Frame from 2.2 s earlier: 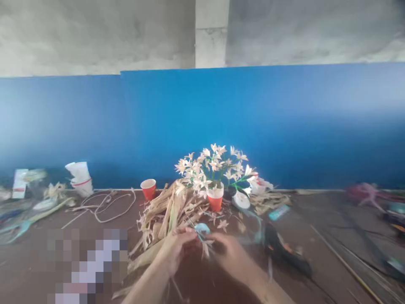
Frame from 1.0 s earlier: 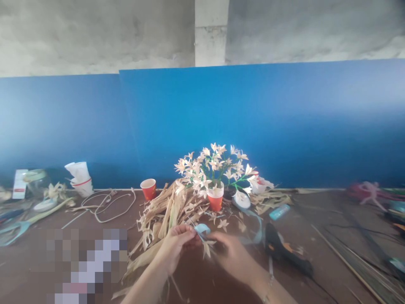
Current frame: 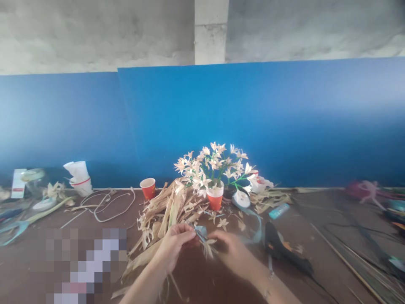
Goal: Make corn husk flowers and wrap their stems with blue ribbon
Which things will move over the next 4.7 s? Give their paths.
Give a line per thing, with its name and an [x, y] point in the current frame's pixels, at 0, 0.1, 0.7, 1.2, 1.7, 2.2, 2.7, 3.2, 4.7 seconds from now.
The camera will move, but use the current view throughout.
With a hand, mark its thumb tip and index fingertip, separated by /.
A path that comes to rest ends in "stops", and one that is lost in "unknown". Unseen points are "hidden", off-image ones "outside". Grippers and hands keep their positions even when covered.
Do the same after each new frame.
corn husk flower with blue-wrapped stem: [208, 247] [208, 248] [209, 246] [209, 248] [209, 248] [208, 249] [208, 254] [209, 254] [191, 242]
light blue ribbon: [201, 231] [203, 231] [203, 233] [243, 240] [245, 241] [245, 240] [245, 241] [245, 240] [235, 238]
left hand: [198, 232]/[194, 237] [199, 233]/[195, 237] [200, 232]/[195, 237] [199, 232]/[195, 236] [197, 232]/[193, 236] [197, 234]/[194, 237] [198, 237]/[194, 239] [198, 237]/[194, 241] [187, 225]/[189, 223]
right hand: [213, 254]/[203, 245] [213, 255]/[203, 245] [211, 253]/[205, 247] [207, 255]/[203, 247] [206, 256]/[203, 245] [206, 254]/[205, 247] [208, 257]/[203, 249] [206, 259]/[205, 251] [214, 295]/[205, 274]

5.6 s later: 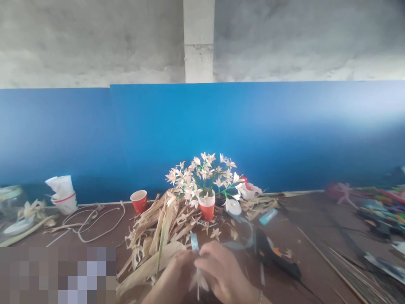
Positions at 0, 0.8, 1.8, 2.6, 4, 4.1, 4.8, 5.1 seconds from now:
corn husk flower with blue-wrapped stem: [199, 279] hidden hidden [195, 263] stops
corn husk flower: [216, 234] hidden [197, 243] [191, 239] [190, 238] stops
left hand: [198, 252]/[200, 257] [192, 268]/[199, 273] [196, 247]/[197, 256] [195, 241]/[195, 251] [193, 238]/[195, 250] [192, 237]/[195, 251] [189, 236]/[191, 243] [190, 236]/[193, 247]
right hand: [204, 266]/[197, 269] [215, 222]/[209, 223] [204, 250]/[197, 250] [214, 223]/[214, 217] [216, 222]/[214, 225] [213, 226]/[212, 224] unknown

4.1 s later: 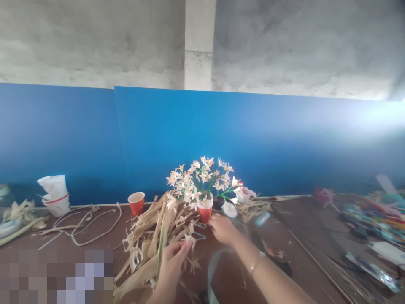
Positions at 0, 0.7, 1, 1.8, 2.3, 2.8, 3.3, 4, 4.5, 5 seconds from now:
left hand: [191, 239]/[193, 253] [188, 238]/[189, 245] [189, 238]/[191, 249] [187, 238]/[187, 243] [187, 239]/[190, 242] [189, 240]/[191, 247] stops

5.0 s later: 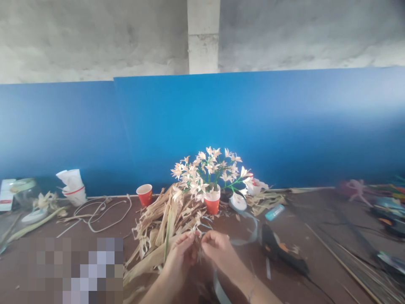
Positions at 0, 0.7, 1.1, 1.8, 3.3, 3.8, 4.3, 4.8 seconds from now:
left hand: [196, 233]/[200, 237] [196, 234]/[200, 237] [197, 233]/[199, 240] [196, 234]/[196, 250] [195, 233]/[198, 241] [197, 234]/[198, 242] [206, 240]/[204, 250] [205, 239]/[203, 248]
right hand: [203, 246]/[204, 247] [204, 247]/[203, 249] [204, 248]/[203, 250] [197, 243]/[198, 254] [194, 251]/[199, 259] [205, 233]/[206, 241] [201, 234]/[204, 243] [234, 238]/[229, 232]

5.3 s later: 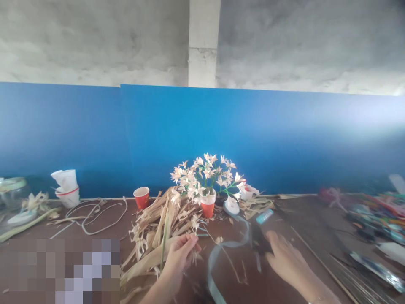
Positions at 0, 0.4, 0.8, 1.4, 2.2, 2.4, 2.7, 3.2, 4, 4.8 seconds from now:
black hot glue gun: [269, 245] [235, 236] [224, 244] stops
right hand: [274, 253]/[266, 241] [227, 242]/[225, 238] [214, 250]/[217, 250] [213, 250]/[216, 253] [214, 249]/[217, 251] [215, 248]/[217, 249] [215, 250]/[218, 254] [217, 250]/[218, 248] stops

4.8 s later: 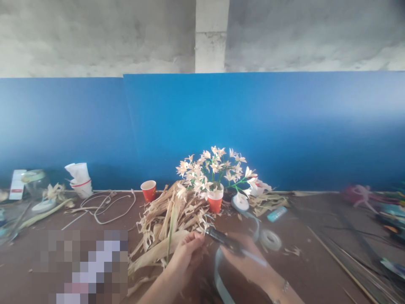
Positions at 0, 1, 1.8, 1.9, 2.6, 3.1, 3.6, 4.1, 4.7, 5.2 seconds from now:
corn husk flower: [203, 222] [204, 222] [204, 223] [204, 223] [206, 227] [204, 221] [204, 221] [204, 226] [210, 239] [206, 226]
light blue ribbon: [218, 258] [218, 258] [218, 258] [218, 258] [218, 258] [218, 258] [218, 248] [223, 230] [220, 236] [212, 235]
black hot glue gun: [230, 241] [230, 243] [230, 244] [230, 244] [241, 251] [273, 246] [283, 249] stops
left hand: [206, 235]/[200, 245] [205, 236]/[200, 245] [205, 236]/[200, 245] [205, 236]/[200, 245] [206, 240]/[203, 246] [205, 234]/[201, 242] [205, 233]/[202, 241] [204, 242]/[200, 248] [211, 250]/[205, 254] [206, 237]/[202, 245]
right hand: [224, 247]/[223, 245] [224, 247]/[221, 245] [224, 247]/[222, 245] [225, 247]/[222, 245] [236, 253]/[236, 246] [290, 260]/[279, 246] [237, 238]/[233, 240] [244, 218]/[241, 217] [214, 240]/[204, 238] [217, 236]/[216, 241]

